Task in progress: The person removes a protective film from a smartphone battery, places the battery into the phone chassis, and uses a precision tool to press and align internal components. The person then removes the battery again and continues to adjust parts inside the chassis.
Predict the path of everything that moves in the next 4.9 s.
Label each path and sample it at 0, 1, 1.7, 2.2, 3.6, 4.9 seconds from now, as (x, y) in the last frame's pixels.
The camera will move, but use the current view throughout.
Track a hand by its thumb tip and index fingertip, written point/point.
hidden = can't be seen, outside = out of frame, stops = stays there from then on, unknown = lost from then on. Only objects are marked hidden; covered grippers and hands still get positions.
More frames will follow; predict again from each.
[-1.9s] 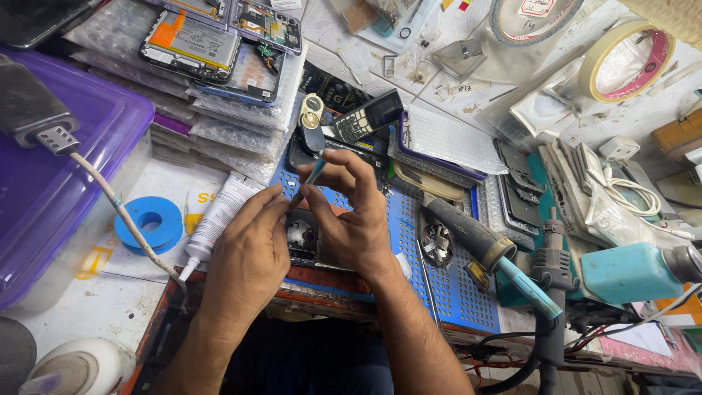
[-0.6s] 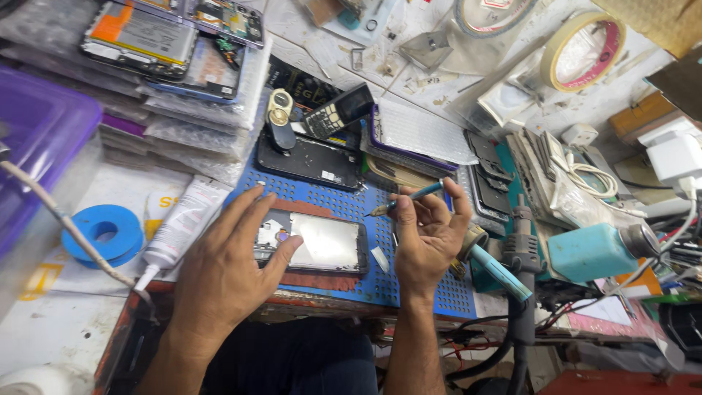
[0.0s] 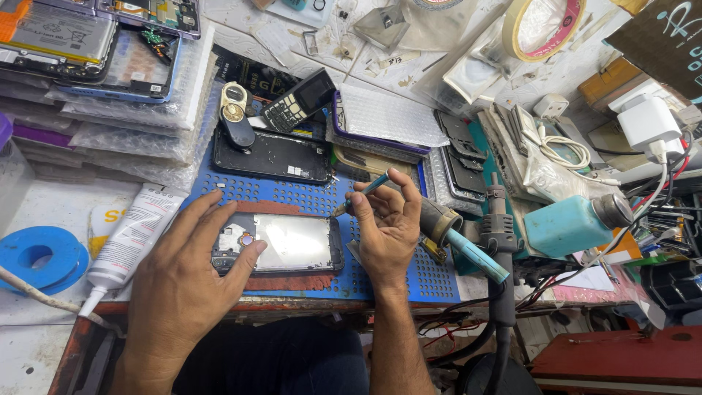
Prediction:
blue precision screwdriver: (361, 194) (355, 201) (356, 186) (356, 196) (375, 213) (363, 208)
left hand: (259, 246)/(231, 209) (320, 238)/(319, 221) (330, 233)/(324, 222) (328, 232)/(322, 224) (331, 234)/(332, 225) (332, 239)/(331, 231)
right hand: (357, 200)/(389, 172) (342, 199)/(376, 171) (341, 207)/(380, 166) (353, 201)/(381, 162) (367, 220)/(403, 194) (343, 229)/(389, 192)

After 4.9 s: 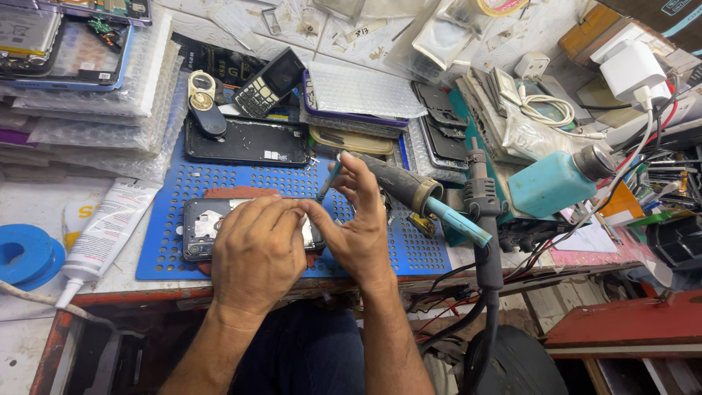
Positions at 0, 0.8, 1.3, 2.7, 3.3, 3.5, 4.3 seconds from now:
blue precision screwdriver: (327, 183) (348, 193) (351, 199) (337, 204) (339, 202) (341, 203) (359, 214)
right hand: (311, 208)/(349, 164) (340, 201)/(382, 169) (342, 207)/(387, 177) (329, 210)/(358, 174) (331, 215)/(364, 174) (329, 215)/(368, 179) (348, 224)/(399, 195)

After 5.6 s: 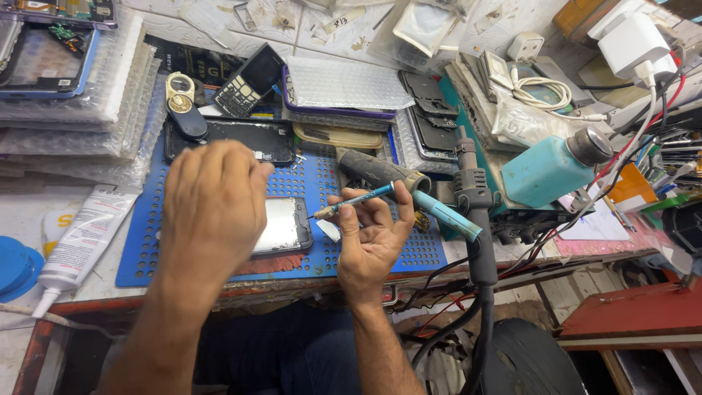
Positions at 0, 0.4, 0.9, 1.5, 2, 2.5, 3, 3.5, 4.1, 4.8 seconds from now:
smartphone with exposed back and Majestic Crown screen film: (251, 228) (251, 228) (241, 226) (246, 230) (254, 228) (244, 229) (254, 228) (254, 228) (238, 227) (233, 229)
blue precision screwdriver: (353, 201) (349, 203) (358, 205) (354, 206) (354, 207) (354, 208) (349, 208) (348, 217) (329, 224) (311, 227)
left hand: (269, 178)/(253, 174) (248, 132)/(240, 126) (300, 234)/(297, 223) (274, 192)/(265, 189) (280, 205)/(273, 208) (289, 209)/(283, 212) (242, 145)/(237, 129) (277, 192)/(275, 173) (294, 257)/(293, 238) (293, 258)/(289, 241)
right hand: (347, 211)/(394, 183) (344, 212)/(389, 183) (350, 213)/(399, 185) (345, 215)/(393, 186) (346, 215)/(392, 187) (344, 217)/(391, 188) (342, 217)/(387, 186) (338, 224)/(382, 194) (323, 232)/(358, 200) (305, 235)/(324, 210)

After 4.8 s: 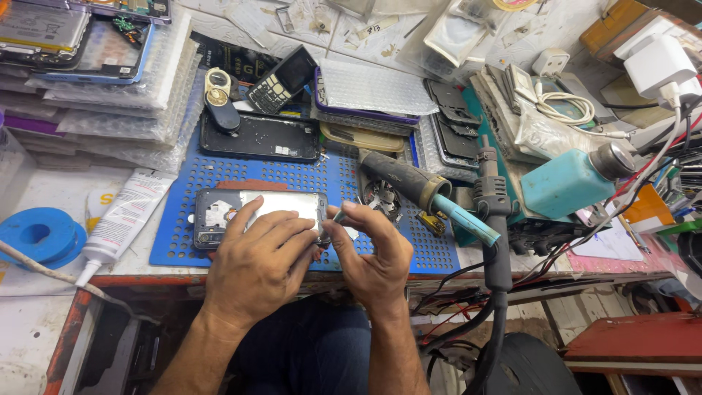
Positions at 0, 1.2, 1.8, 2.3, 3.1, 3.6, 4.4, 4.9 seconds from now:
smartphone with exposed back and Majestic Crown screen film: (261, 218) (261, 220) (259, 219) (267, 221) (249, 231) (249, 224) (225, 230) (227, 240)
blue precision screwdriver: (335, 222) (346, 220) (356, 221) (374, 220) hidden hidden (351, 205) (351, 205)
left hand: (315, 251)/(313, 234) (314, 252)/(316, 229) (317, 251)/(314, 235) (280, 136)/(270, 129) (222, 250)/(207, 220) (208, 266)/(175, 225) (216, 230)/(164, 187) (239, 242)/(153, 188)
right hand: (327, 229)/(350, 206) (342, 232)/(378, 196) (353, 228)/(396, 196) (365, 226)/(419, 212) (331, 227)/(326, 207) (296, 258)/(278, 215) (297, 272)/(270, 248) (295, 300)/(271, 264)

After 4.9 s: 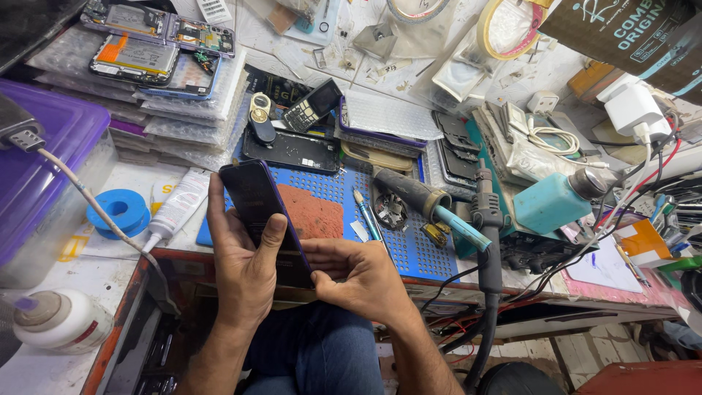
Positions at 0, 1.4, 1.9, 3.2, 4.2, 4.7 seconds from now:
smartphone with exposed back and Majestic Crown screen film: (267, 224) (285, 227) (292, 221) (304, 224) (309, 232) (312, 232)
left hand: (280, 220)/(218, 177) (302, 214)/(253, 165) (312, 213)/(268, 161) (320, 264)/(280, 168) (330, 268)/(292, 168) (333, 271)/(291, 169)
right hand: (317, 276)/(300, 245) (316, 238)/(314, 215) (320, 230)/(317, 211) (326, 235)/(344, 191) (343, 218)/(342, 192) (342, 220)/(339, 194)

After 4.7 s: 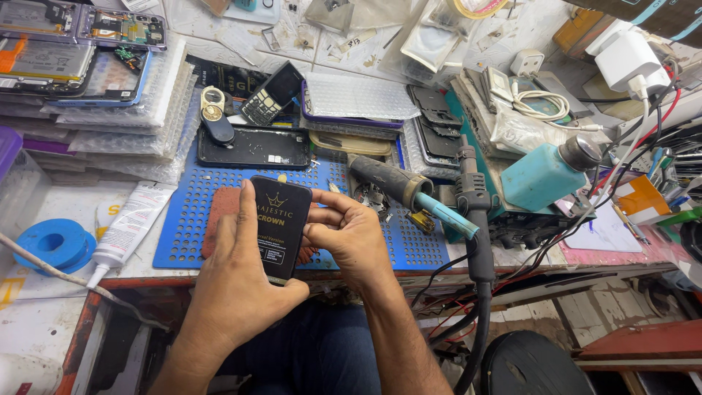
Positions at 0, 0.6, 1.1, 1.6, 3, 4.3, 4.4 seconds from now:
smartphone with exposed back and Majestic Crown screen film: (274, 241) (271, 244) (262, 248) (265, 249) (267, 251) (274, 247) (274, 249)
small thin silvery blade: (337, 225) (337, 225) (337, 225) (337, 225) hidden (315, 226) (319, 223)
left hand: (300, 284)/(236, 177) (293, 276)/(240, 179) (277, 272)/(237, 185) (279, 272)/(240, 188) (286, 277)/(243, 184) (294, 275)/(247, 186) (296, 274)/(248, 182)
right hand: (303, 227)/(299, 196) (305, 215)/(298, 185) (332, 227)/(328, 201) (362, 223)/(362, 209) (331, 217)/(328, 205) (319, 225)/(317, 217) (322, 222)/(325, 209)

